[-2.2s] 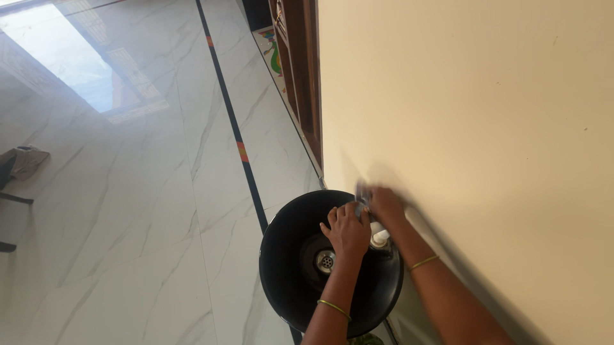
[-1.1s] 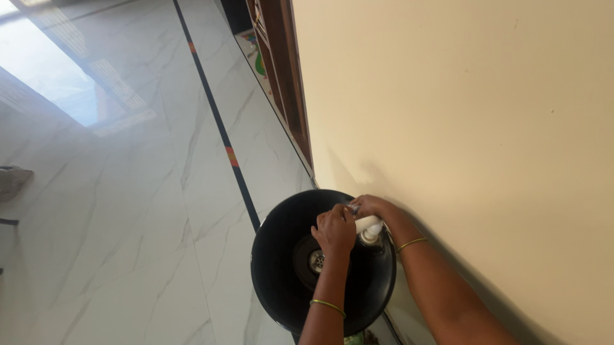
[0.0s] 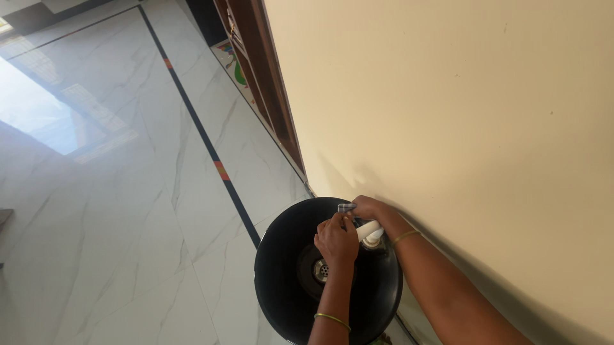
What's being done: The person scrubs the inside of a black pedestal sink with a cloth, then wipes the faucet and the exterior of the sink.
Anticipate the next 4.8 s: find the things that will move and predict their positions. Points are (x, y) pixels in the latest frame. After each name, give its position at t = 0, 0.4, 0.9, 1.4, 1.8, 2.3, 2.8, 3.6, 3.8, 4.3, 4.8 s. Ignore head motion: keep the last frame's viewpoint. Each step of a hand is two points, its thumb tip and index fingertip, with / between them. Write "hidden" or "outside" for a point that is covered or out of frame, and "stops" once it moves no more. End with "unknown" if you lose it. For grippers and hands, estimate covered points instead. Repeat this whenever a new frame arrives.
blue-grey checked cloth: (346, 208) (355, 209) (358, 208) (374, 212) (361, 233) (382, 216) (372, 214) (327, 245) (371, 241) (383, 217) (379, 225)
left hand: (346, 217)/(343, 217) (348, 220)/(350, 223) (351, 222)/(351, 226) (350, 224)/(350, 221) (342, 219)/(339, 211) (349, 217)/(344, 209) (343, 219)/(330, 206) (301, 242)/(295, 235) (309, 241)/(301, 230) (344, 243)/(341, 222) (342, 243)/(339, 223)
right hand: (350, 216)/(354, 216) (361, 217)/(365, 217) (356, 223)/(357, 212) (377, 218)/(377, 221) (357, 236)/(364, 226) (390, 222)/(383, 225) (368, 215)/(367, 222) (333, 267)/(326, 258) (368, 260)/(363, 242) (379, 230)/(385, 218) (377, 223)/(384, 216)

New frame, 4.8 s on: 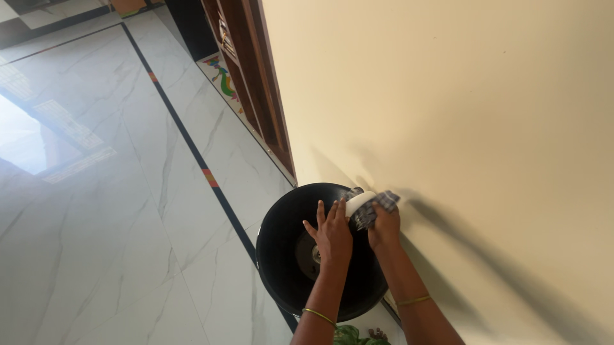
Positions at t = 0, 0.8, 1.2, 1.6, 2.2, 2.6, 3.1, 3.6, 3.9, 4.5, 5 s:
blue-grey checked cloth: (376, 206) (364, 235) (363, 291) (381, 244) (374, 279) (326, 290) (376, 227) (322, 285) (345, 251) (306, 176) (296, 177)
left hand: (345, 218)/(341, 200) (341, 230)/(345, 195) (341, 242)/(340, 198) (343, 292)/(317, 265) (294, 279)/(279, 262) (289, 274)/(275, 253) (303, 266)/(283, 248) (294, 253)/(264, 238) (277, 253)/(250, 235) (272, 251)/(251, 237) (272, 254)/(252, 237)
right hand: (375, 204)/(380, 198) (375, 250)/(364, 234) (364, 314)/(358, 299) (384, 266)/(379, 256) (371, 299)/(368, 281) (325, 306)/(328, 290) (376, 249)/(370, 233) (327, 300)/(321, 280) (359, 258)/(348, 250) (306, 191)/(296, 172) (304, 189)/(289, 178)

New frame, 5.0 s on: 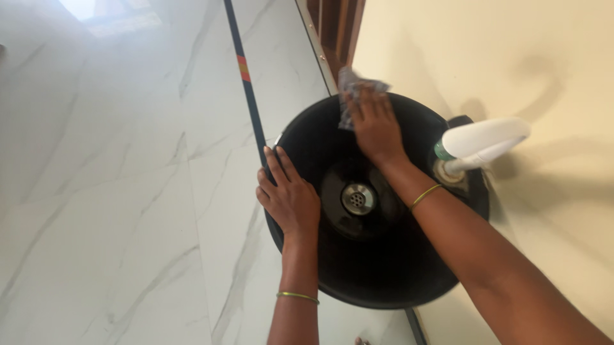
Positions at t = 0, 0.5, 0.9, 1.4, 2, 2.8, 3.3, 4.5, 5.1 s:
blue-grey checked cloth: (359, 95) (429, 116) (425, 166) (445, 207) (345, 274) (329, 275) (401, 207) (353, 90) (287, 115)
left hand: (294, 182)/(276, 151) (302, 183)/(286, 153) (308, 182)/(303, 182) (311, 185)/(307, 184) (311, 185)/(306, 184) (310, 183)/(306, 181) (311, 183)/(308, 182) (300, 193)/(297, 192) (264, 191)/(250, 179)
right hand: (362, 116)/(348, 93) (412, 141)/(422, 121) (414, 193)/(418, 181) (434, 223)/(436, 215) (344, 303)/(345, 276) (325, 303)/(320, 263) (405, 231)/(399, 200) (356, 106)/(342, 87) (291, 132)/(276, 125)

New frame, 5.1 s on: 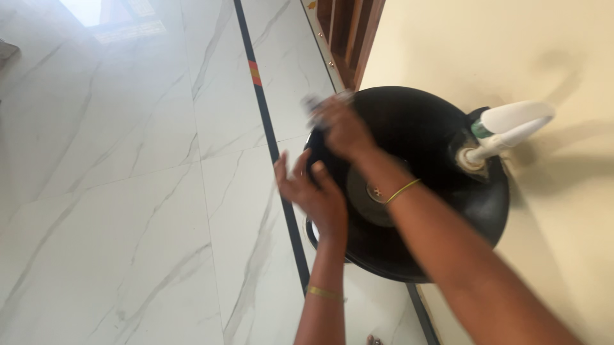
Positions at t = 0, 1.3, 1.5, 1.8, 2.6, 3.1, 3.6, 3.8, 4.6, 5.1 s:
blue-grey checked cloth: (327, 106) (351, 210) (352, 191) (371, 232) (356, 137) (406, 120) (441, 158) (452, 187) (426, 233) (413, 220)
left hand: (322, 164)/(308, 155) (330, 159)/(318, 140) (329, 159)/(313, 140) (330, 161)/(317, 141) (323, 162)/(318, 146) (328, 180)/(329, 147) (330, 180)/(336, 145) (327, 179)/(334, 145) (321, 177)/(331, 143) (325, 167)/(327, 148)
right hand: (330, 122)/(317, 116) (355, 226)/(352, 201) (353, 212)/(347, 186) (370, 258)/(363, 227) (341, 156)/(355, 128) (392, 133)/(396, 109) (439, 184)/(434, 167) (452, 209)/(444, 193) (426, 258)/(427, 239) (418, 239)/(410, 221)

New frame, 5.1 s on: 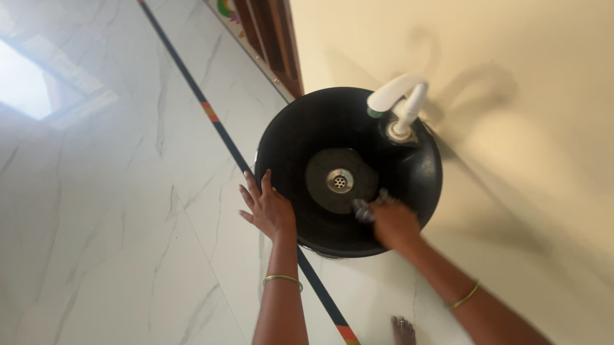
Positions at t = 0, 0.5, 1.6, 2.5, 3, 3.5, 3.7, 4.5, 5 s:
blue-grey checked cloth: (372, 207) (302, 191) (294, 158) (330, 109) (274, 158) (334, 115) (282, 149) (309, 132) (320, 199)
left hand: (271, 190)/(266, 172) (270, 194)/(265, 168) (271, 196)/(264, 163) (275, 182)/(255, 167) (278, 178)/(256, 167) (288, 179)/(265, 170) (286, 178)/(262, 168) (283, 175)/(255, 164) (294, 174)/(266, 162)
right hand: (382, 224)/(371, 209) (299, 209)/(294, 186) (297, 177)/(292, 158) (333, 129)/(323, 115) (277, 184)/(264, 169) (326, 120)/(327, 109) (288, 171)/(272, 154) (308, 147)/(300, 127) (331, 213)/(318, 202)

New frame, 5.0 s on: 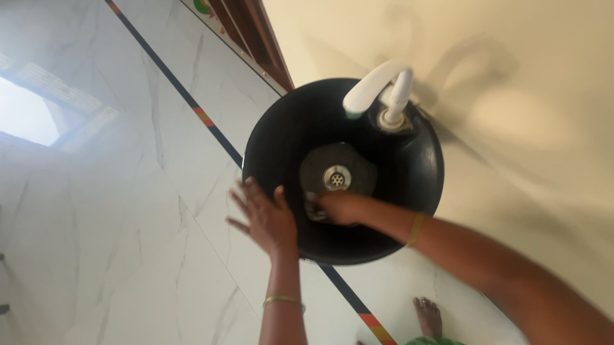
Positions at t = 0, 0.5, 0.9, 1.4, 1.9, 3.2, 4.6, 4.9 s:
blue-grey checked cloth: (317, 206) (337, 134) (346, 210) (332, 143) (363, 185) (406, 194) (387, 232) (377, 242)
left hand: (280, 188)/(249, 178) (293, 198)/(288, 199) (289, 196)/(286, 198) (288, 198)/(285, 197) (282, 204)/(286, 204) (283, 203)/(290, 204) (288, 200)/(289, 200) (287, 201)/(286, 201)
right hand: (331, 220)/(315, 210) (351, 147)/(343, 130) (363, 221)/(341, 202) (342, 154)/(335, 151) (329, 221)/(328, 216) (410, 216)/(414, 196) (384, 239)/(394, 234) (375, 258)/(379, 237)

